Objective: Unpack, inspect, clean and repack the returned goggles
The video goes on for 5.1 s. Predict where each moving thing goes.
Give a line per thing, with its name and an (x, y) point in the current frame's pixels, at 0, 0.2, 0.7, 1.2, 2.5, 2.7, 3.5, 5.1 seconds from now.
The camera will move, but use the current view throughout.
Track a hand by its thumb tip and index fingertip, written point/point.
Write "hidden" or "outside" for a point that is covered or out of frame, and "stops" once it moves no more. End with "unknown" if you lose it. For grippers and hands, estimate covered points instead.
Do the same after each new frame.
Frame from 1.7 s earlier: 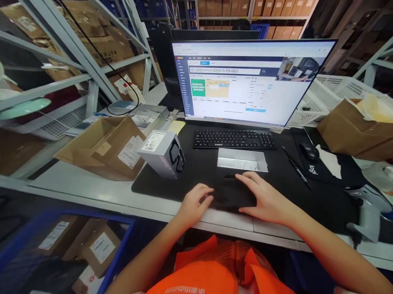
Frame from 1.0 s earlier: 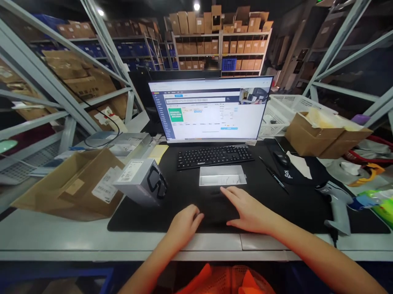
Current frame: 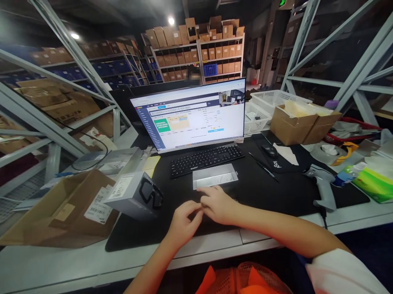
black zippered goggles case: (212, 217) (212, 219) (208, 212) (211, 201) (207, 182) (213, 161) (215, 174) (201, 153)
left hand: (202, 209)/(204, 212) (197, 207)/(197, 203) (197, 211)/(197, 211) (190, 207)/(191, 205) (205, 199)/(191, 203) (198, 176)/(184, 164) (205, 181)/(199, 164) (177, 155)/(177, 157)
right hand: (202, 206)/(202, 207) (202, 206)/(203, 209) (203, 203)/(206, 209) (231, 182)/(226, 184) (234, 162)/(216, 175) (234, 153)/(232, 147) (235, 151)/(225, 156) (220, 153)/(221, 146)

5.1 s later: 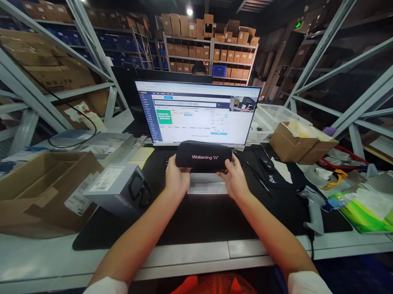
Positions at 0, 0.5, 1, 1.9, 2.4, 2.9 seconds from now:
black zippered goggles case: (204, 157) (191, 152) (205, 160) (211, 181) (208, 182) (220, 179)
left hand: (178, 153)/(178, 155) (169, 149)/(173, 148) (178, 155)/(181, 151) (199, 172)/(201, 167) (155, 203)/(137, 195) unknown
right hand: (225, 160)/(225, 153) (221, 167)/(223, 158) (228, 164)/(230, 151) (221, 177)/(217, 171) (205, 203)/(200, 176) (215, 193)/(220, 170)

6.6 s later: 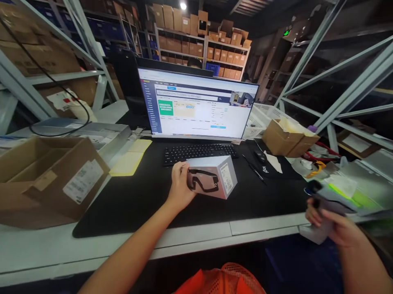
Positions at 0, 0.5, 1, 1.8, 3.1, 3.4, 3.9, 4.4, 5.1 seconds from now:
gray handheld barcode scanner: (321, 219) (266, 202) (254, 187) stops
yellow sticker sheet: (131, 158) (131, 158) (131, 158) (131, 158) (171, 148) (193, 146) (176, 157) (181, 149) (182, 155)
left hand: (196, 182)/(189, 162) (194, 181)/(193, 163) (208, 203)/(200, 172) (185, 195)/(188, 173) (168, 156)/(168, 145) (194, 155)/(193, 142) (183, 140)/(181, 139) (185, 142)/(184, 132) (187, 152)/(189, 137)
right hand: (316, 208)/(306, 204) (255, 196)/(257, 202) (257, 157)/(258, 155) (255, 156)/(256, 152) (231, 148)/(227, 145) (206, 130)/(203, 124) (197, 130)/(196, 127) (198, 134)/(197, 134) (198, 142)/(194, 145)

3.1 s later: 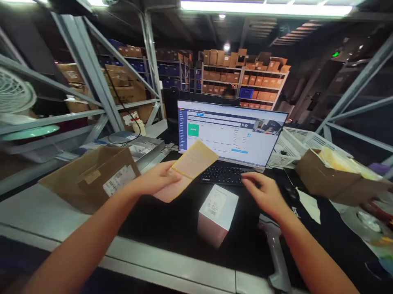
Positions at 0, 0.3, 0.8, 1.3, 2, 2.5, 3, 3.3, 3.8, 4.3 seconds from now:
yellow sticker sheet: (185, 171) (204, 172) (190, 178) (194, 172) (195, 177) (197, 176) (197, 175) (198, 176) (200, 178) (189, 171)
left hand: (182, 177)/(185, 166) (204, 181)/(208, 166) (199, 163)/(199, 160) (199, 166)/(202, 155) (201, 175)/(206, 160) (202, 173)/(206, 159) (202, 172)/(205, 159) (203, 172)/(206, 158) (204, 171)/(205, 158) (192, 159)/(191, 148)
right hand: (247, 179)/(243, 174) (221, 157)/(219, 150) (214, 155)/(214, 151) (214, 159)/(213, 159) (213, 166)/(210, 168) (214, 165)/(210, 167) (214, 164)/(210, 165) (215, 163)/(212, 166) (217, 163)/(216, 165) (228, 157)/(226, 159)

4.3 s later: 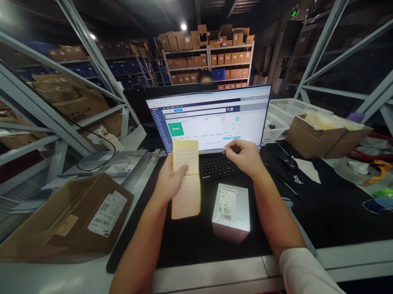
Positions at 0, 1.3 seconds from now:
yellow sticker sheet: (186, 179) (160, 170)
left hand: (185, 164)/(180, 151) (159, 157)/(146, 142)
right hand: (225, 150)/(223, 153) (251, 218)/(249, 219)

